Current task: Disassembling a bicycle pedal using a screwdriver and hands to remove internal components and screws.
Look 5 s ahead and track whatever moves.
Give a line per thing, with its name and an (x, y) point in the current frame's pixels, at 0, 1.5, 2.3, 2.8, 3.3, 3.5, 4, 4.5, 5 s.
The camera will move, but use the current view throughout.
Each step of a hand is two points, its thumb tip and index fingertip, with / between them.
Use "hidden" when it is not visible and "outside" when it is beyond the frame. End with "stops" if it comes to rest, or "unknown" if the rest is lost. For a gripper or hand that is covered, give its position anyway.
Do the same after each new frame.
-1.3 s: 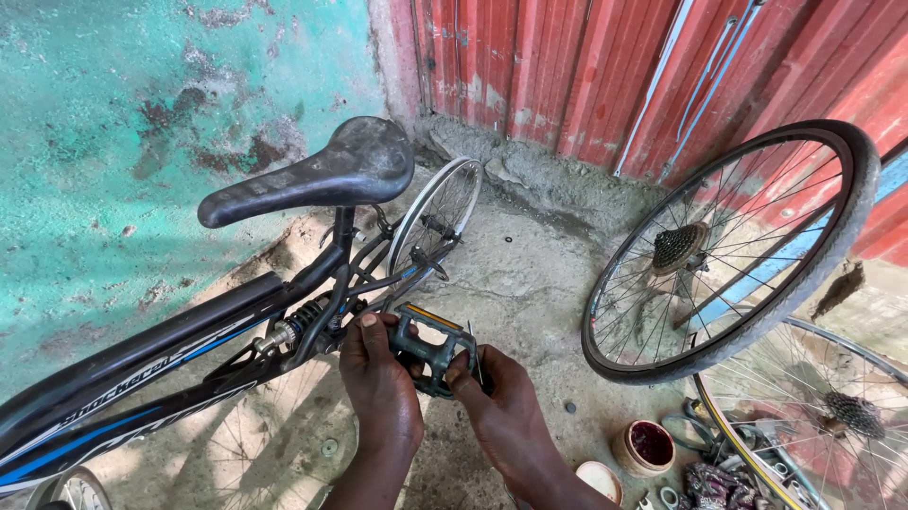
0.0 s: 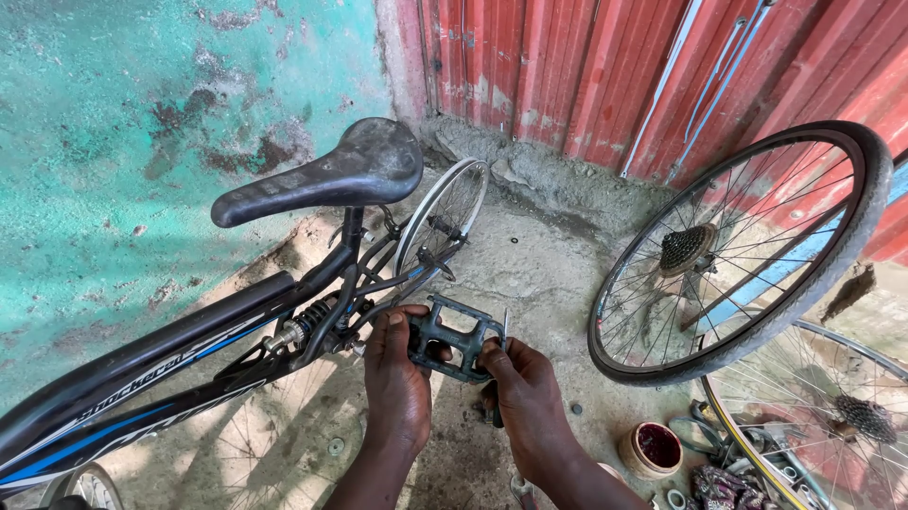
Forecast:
black pedal with orange reflector: (455, 340) (428, 345) (422, 347) (420, 345) (429, 354) (417, 352) (426, 351) (383, 352) (365, 350)
thin screwdriver with dark handle: (499, 366) (468, 374) (462, 374) (461, 374) (465, 376) (489, 396) (453, 503) stops
Y-shaped metal socket wrench: hidden hidden hidden hidden hidden hidden outside outside (517, 421)
left hand: (396, 317)/(424, 312) (375, 323)/(402, 322) (376, 328)/(403, 327) (386, 331)/(403, 323) (386, 332)/(420, 327) (382, 339)/(400, 332) (364, 322)/(389, 329) (325, 339)/(349, 336) (304, 335)/(331, 330)
right hand: (488, 351)/(477, 364) (475, 385)/(467, 379) (474, 390)/(456, 383) (469, 387)/(449, 380) (470, 394)/(464, 399) (506, 387)/(488, 381) outside (490, 506)/(507, 470) (509, 410)/(480, 409)

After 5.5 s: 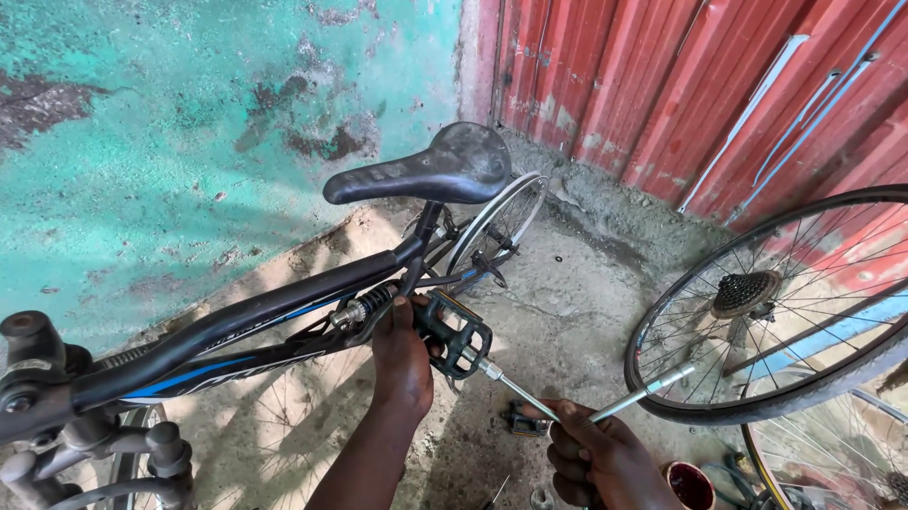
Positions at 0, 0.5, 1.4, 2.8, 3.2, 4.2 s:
black pedal with orange reflector: (453, 334) (459, 339) (452, 340) (477, 340) (469, 338) (454, 336)
thin screwdriver with dark handle: (494, 500) (494, 500) (494, 500) (494, 500) (494, 500) (522, 478)
Y-shaped metal socket wrench: (577, 424) (570, 421) (566, 426) outside (575, 508) hidden
left hand: (397, 298)/(426, 301) (410, 292)/(429, 307) (407, 296)/(421, 307) (426, 303)/(445, 314) (416, 299)/(435, 307) (428, 314)/(449, 311)
right hand: (566, 408)/(533, 407) (557, 414)/(534, 398) (546, 418)/(530, 401) (515, 501)/(508, 502) outside/(558, 508) (528, 479)/(534, 474)

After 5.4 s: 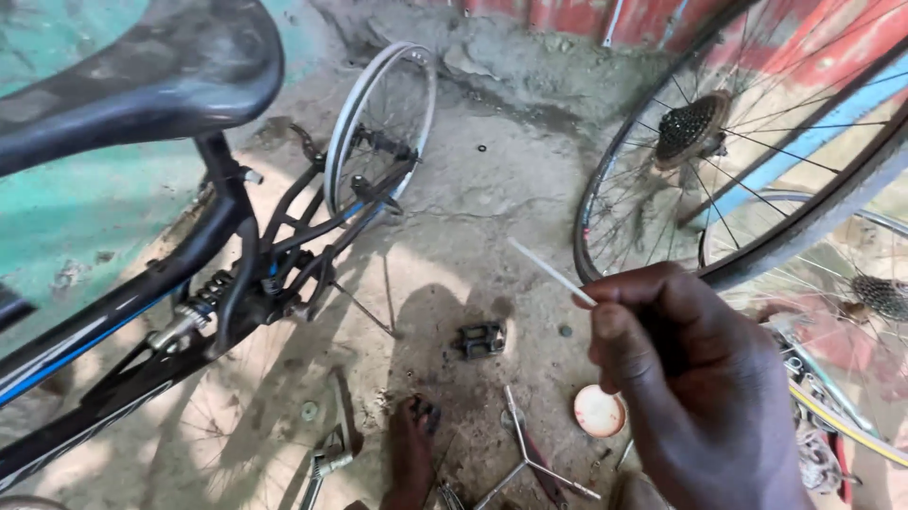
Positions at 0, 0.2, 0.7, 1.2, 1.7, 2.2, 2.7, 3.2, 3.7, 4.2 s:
black pedal with orange reflector: (424, 414) (404, 394) (404, 397) (338, 360) (279, 396) (294, 399) (296, 399) (303, 399) stops
thin screwdriver with dark handle: (589, 299) (588, 303) (517, 309) (454, 385) (399, 420) (386, 424) (377, 454) (387, 454) (386, 460) (386, 462)
left hand: (425, 421)/(418, 400) (406, 410)/(394, 393) (400, 404)/(385, 396) (313, 350)/(325, 336) (243, 373)/(259, 357) (253, 370)/(273, 351) (249, 367)/(269, 341) (257, 365)/(246, 349) (265, 368)/(273, 339) (260, 364)/(279, 338)
right hand: (607, 328)/(587, 313) (598, 322)/(579, 311) (533, 333)/(519, 320) (472, 399)/(463, 392) (414, 433)/(398, 422) (405, 443)/(385, 425) (399, 477)/(367, 447) (404, 473)/(377, 450) (403, 478)/(375, 451) (404, 487)/(378, 459)

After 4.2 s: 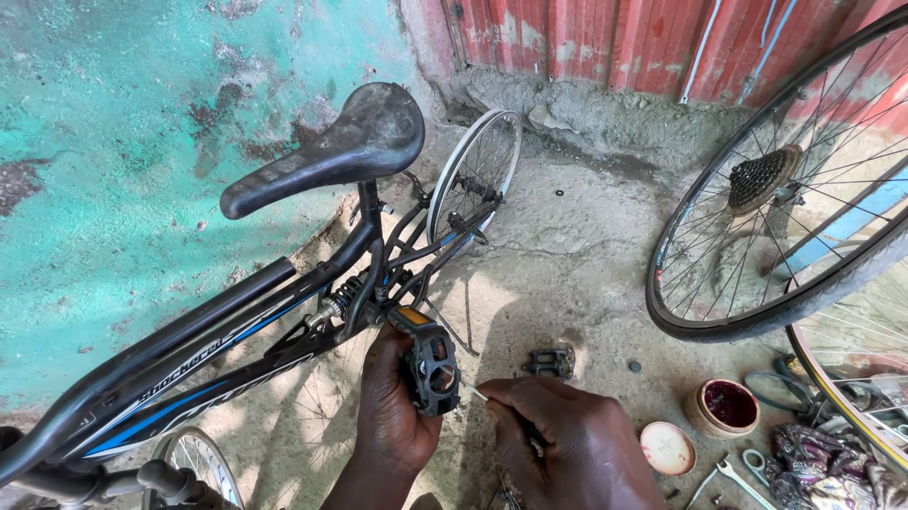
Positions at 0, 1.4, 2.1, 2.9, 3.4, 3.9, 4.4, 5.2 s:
black pedal with orange reflector: (427, 361) (430, 364) (438, 366) (431, 363) (480, 363) (472, 401) (488, 412) (460, 382)
thin screwdriver with dark handle: (492, 402) (499, 408) (501, 404) (505, 406) (627, 327) (642, 334) (643, 337) (627, 340)
left hand: (401, 333)/(414, 318) (412, 339)/(424, 323) (420, 337)/(430, 323) (408, 332)/(423, 320) (479, 364)/(467, 353) (480, 410)/(470, 392) (487, 423)/(482, 401) (450, 393)/(446, 381)
right hand: (504, 420)/(486, 399) (518, 430)/(498, 408) (524, 430)/(505, 405) (527, 426)/(508, 404) (645, 348)/(638, 335) (652, 345)/(650, 337) (658, 357)/(653, 349) (644, 359)/(636, 353)

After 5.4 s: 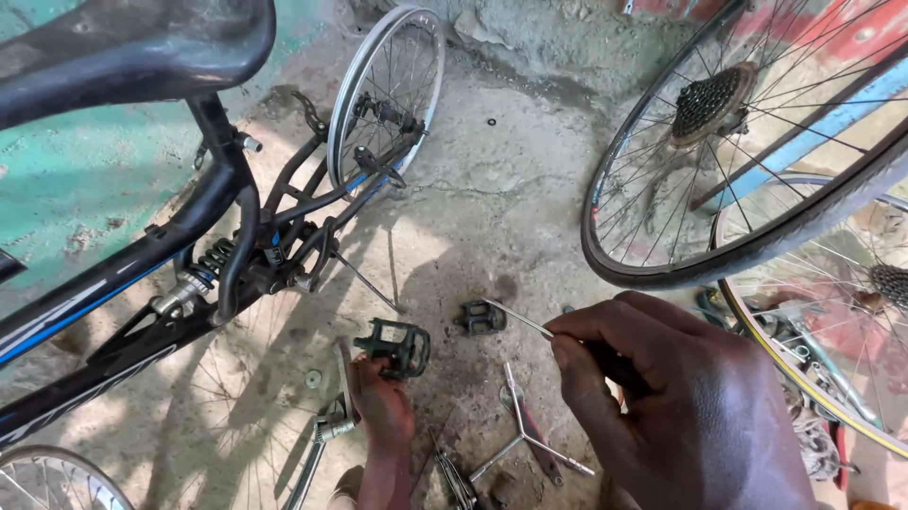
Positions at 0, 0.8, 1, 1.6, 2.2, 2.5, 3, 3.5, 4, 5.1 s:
black pedal with orange reflector: (393, 348) (393, 338) (372, 312) (271, 377) (266, 341) (285, 335) (239, 409) (310, 380) (221, 377) (398, 396)
thin screwdriver with dark handle: (555, 337) (517, 340) (500, 346) (438, 374) (379, 408) (389, 402) (434, 424) (434, 411) (388, 415) (455, 402)
left hand: (372, 364)/(367, 355) (376, 355)/(380, 345) (356, 334)/(362, 311) (202, 361)/(254, 330) (218, 319)/(259, 301) (221, 319)/(266, 295) (121, 392)/(167, 396) (216, 364)/(237, 385) (125, 368)/(170, 351) (383, 386)/(398, 381)
right hand: (576, 361)/(566, 351) (542, 358)/(528, 352) (516, 356)/(509, 351) (463, 404)/(444, 382) (398, 437)/(375, 406) (413, 427)/(394, 399) (460, 440)/(436, 424) (447, 419)/(448, 419) (405, 428)/(400, 413) (458, 414)/(446, 402)

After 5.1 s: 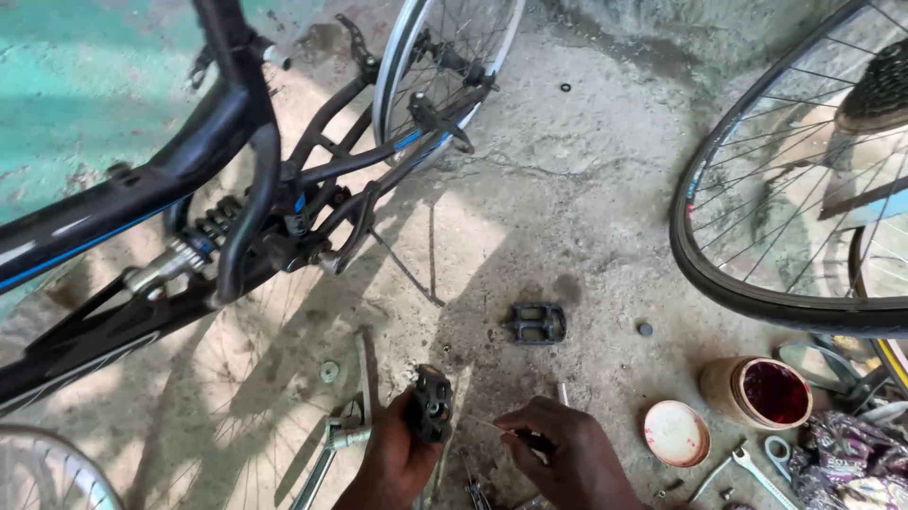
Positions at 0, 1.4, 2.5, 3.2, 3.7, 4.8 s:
black pedal with orange reflector: (430, 404) (447, 417) (458, 422) stops
left hand: (413, 390)/(431, 385) (401, 398)/(425, 392) (406, 404)/(432, 403) (406, 401)/(433, 402) (407, 406)/(432, 405) (417, 422)/(432, 403)
right hand: (513, 448)/(499, 431) (511, 442)/(503, 431) (515, 442)/(510, 433) (483, 459)/(511, 444) (513, 445)/(513, 439) (508, 466)/(517, 424)

